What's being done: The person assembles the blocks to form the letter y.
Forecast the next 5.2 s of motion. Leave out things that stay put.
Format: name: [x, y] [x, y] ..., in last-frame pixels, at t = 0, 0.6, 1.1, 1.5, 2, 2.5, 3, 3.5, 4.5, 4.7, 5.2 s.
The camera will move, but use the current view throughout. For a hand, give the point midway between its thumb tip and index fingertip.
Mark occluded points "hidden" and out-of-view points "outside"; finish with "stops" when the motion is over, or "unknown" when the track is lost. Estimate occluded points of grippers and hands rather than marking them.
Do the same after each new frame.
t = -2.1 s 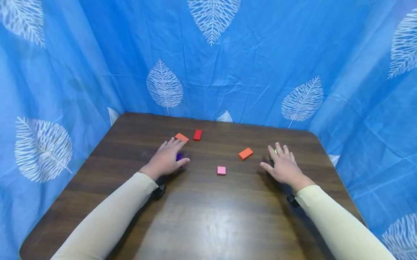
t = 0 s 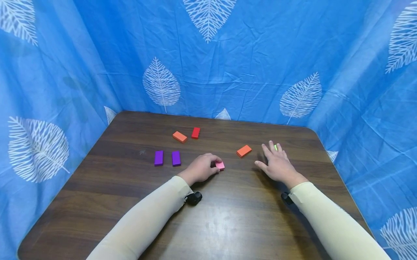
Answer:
orange block: [244, 151] [244, 151] [244, 151] [244, 151] [243, 151] [241, 150] [238, 150] [234, 150] [227, 154] stops

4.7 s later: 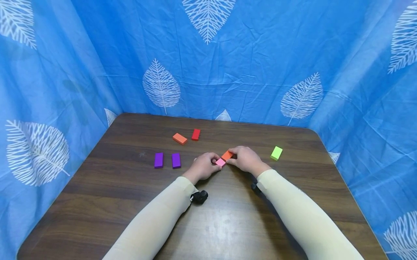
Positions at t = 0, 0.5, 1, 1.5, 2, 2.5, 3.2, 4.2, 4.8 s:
right hand: [229, 156] [228, 157] [228, 157] [228, 156] [235, 152] [264, 146] [280, 154] stops

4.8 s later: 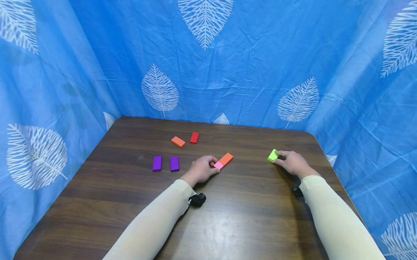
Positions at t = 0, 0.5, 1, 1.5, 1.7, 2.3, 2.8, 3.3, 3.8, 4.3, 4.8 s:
lime green block: [274, 155] [273, 155] [273, 152] [268, 149] [267, 148] [259, 145] [253, 144] [248, 144] [245, 145] [242, 146] [240, 146]
right hand: [277, 157] [277, 156] [277, 153] [272, 150] [271, 149] [264, 146] [257, 145] [252, 145] [248, 146] [246, 146] [244, 147]

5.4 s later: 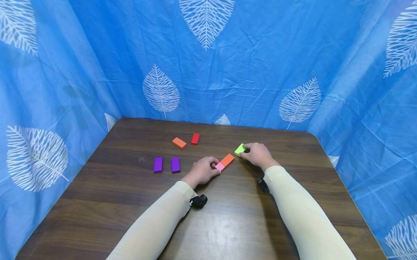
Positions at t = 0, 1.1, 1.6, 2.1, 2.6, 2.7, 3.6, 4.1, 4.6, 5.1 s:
left hand: [222, 169] [222, 169] [222, 169] [222, 170] [222, 170] [222, 170] [222, 169] [221, 167] [207, 156] [183, 156]
right hand: [244, 150] [240, 151] [239, 152] [240, 151] [239, 152] [239, 152] [231, 159] [229, 167] unknown

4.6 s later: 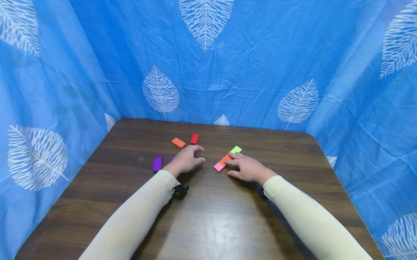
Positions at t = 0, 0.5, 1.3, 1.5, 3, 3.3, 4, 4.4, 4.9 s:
purple block: [175, 165] [175, 165] [175, 165] [175, 164] [175, 164] [175, 163] [180, 159] [184, 155] [191, 154]
left hand: [205, 156] [183, 155] [174, 165] [174, 165] [175, 164] [175, 163] [179, 158] [184, 155] [191, 155]

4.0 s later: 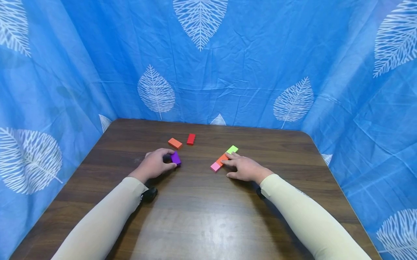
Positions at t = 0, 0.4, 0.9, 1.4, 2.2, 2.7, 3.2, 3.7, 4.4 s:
purple block: [176, 159] [180, 155] [187, 154] [192, 154] [201, 155] [204, 157] [206, 157] stops
left hand: [175, 159] [180, 156] [187, 155] [193, 155] [202, 156] [206, 157] [207, 156] stops

